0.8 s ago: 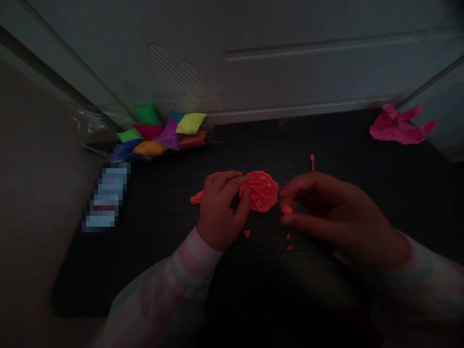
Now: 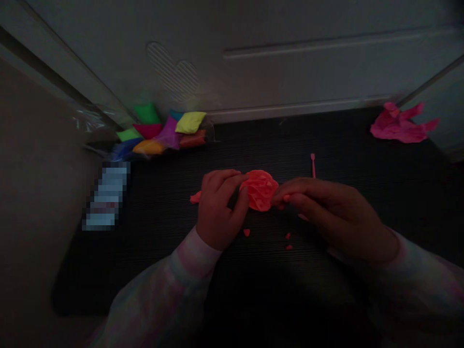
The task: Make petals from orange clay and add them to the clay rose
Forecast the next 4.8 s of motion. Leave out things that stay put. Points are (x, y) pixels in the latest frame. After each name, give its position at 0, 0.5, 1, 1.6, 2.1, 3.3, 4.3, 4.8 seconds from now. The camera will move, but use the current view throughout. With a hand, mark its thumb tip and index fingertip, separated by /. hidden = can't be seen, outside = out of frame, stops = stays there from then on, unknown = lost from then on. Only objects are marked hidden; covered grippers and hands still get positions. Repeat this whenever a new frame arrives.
small orange clay strip: (287, 198) (291, 188) (290, 190) (286, 190) (284, 188) (276, 198) (280, 195) (329, 190)
left hand: (245, 189)/(248, 179) (244, 188)/(248, 177) (244, 189)/(248, 178) (245, 188)/(249, 179) (245, 189)/(249, 179) (244, 190)/(251, 183) (234, 184)/(243, 178) (235, 185)/(243, 179)
right hand: (285, 201)/(275, 207) (288, 192)/(277, 195) (288, 193)/(277, 196) (283, 197)/(276, 197) (282, 194)/(274, 194) (275, 201)/(275, 200) (278, 196)/(280, 197) (317, 202)/(321, 201)

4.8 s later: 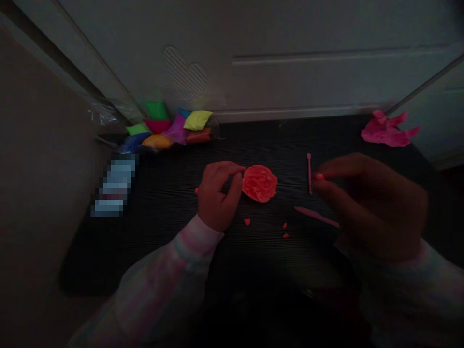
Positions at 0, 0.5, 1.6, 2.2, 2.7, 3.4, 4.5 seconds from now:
small orange clay strip: (319, 177) (306, 255) (305, 250) (301, 243) (303, 240) hidden hidden
right hand: (309, 188)/(313, 187) (298, 264)/(308, 257) (295, 280)/(302, 247) (292, 276)/(298, 244) (292, 276)/(297, 243) (298, 276)/(295, 241) (300, 276)/(295, 237)

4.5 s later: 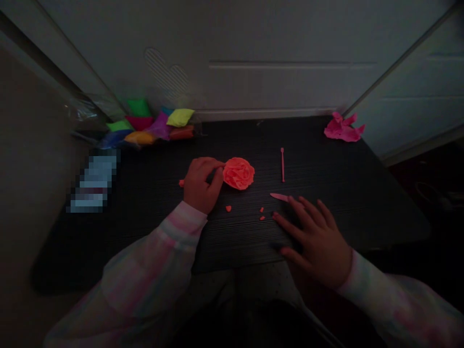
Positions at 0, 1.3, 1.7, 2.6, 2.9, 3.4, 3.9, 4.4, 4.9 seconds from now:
small orange clay strip: hidden (273, 226) (275, 223) (281, 214) stops
small orange clay lump: (228, 208) (228, 208) (228, 208) (228, 208) (228, 208) (229, 209) (284, 298) hidden hidden
tiny orange clay petal: (262, 218) (262, 218) (262, 218) (262, 218) (266, 218) (273, 218) (309, 281) hidden hidden
left hand: (220, 169)/(225, 168) (220, 170)/(225, 167) (221, 170)/(226, 168) (220, 170)/(226, 168) (216, 178)/(218, 174) (230, 210)/(228, 206) (279, 296)/(294, 298) unknown
right hand: (276, 253)/(271, 220) (275, 254)/(269, 220) (275, 253)/(270, 219) (287, 231)/(283, 207) (269, 223)/(261, 217) (276, 224)/(271, 221) (309, 286)/(307, 283) unknown

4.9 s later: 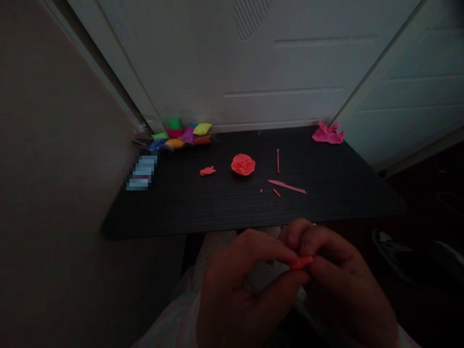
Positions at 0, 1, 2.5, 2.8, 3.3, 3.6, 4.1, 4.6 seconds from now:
small orange clay lump: (298, 263) (254, 230) (258, 252) (256, 252) (251, 241) (257, 240) (253, 233) (254, 223)
tiny orange clay petal: (261, 190) (261, 190) (264, 251) (261, 249) hidden hidden hidden hidden
left hand: (301, 275)/(306, 266) (260, 235)/(253, 227) (264, 263)/(256, 249) (262, 262)/(256, 249) (256, 247)/(246, 239) (260, 247)/(251, 242) (248, 232)/(247, 232) (249, 225)/(248, 222)
right hand: (308, 265)/(308, 265) (270, 190)/(266, 187) (285, 277)/(259, 259) (281, 275)/(256, 261) (283, 258)/(266, 234) (261, 252)/(254, 239) (258, 242)/(255, 235) (256, 230)/(253, 226)

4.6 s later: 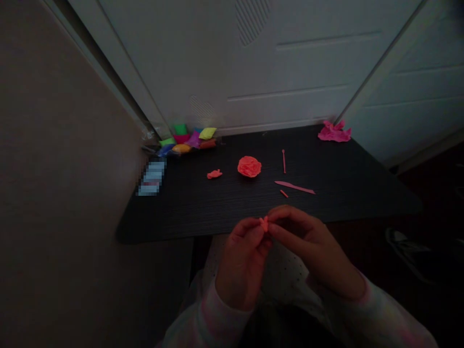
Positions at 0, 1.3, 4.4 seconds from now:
small orange clay lump: (265, 224) (252, 198) (280, 245)
pink plastic clay knife: (295, 188) (312, 175) (408, 224)
left hand: (260, 226)/(258, 223) (248, 204)/(246, 198) (274, 240)/(261, 239)
right hand: (268, 231)/(264, 227) (315, 175)/(306, 182) (392, 199)/(347, 216)

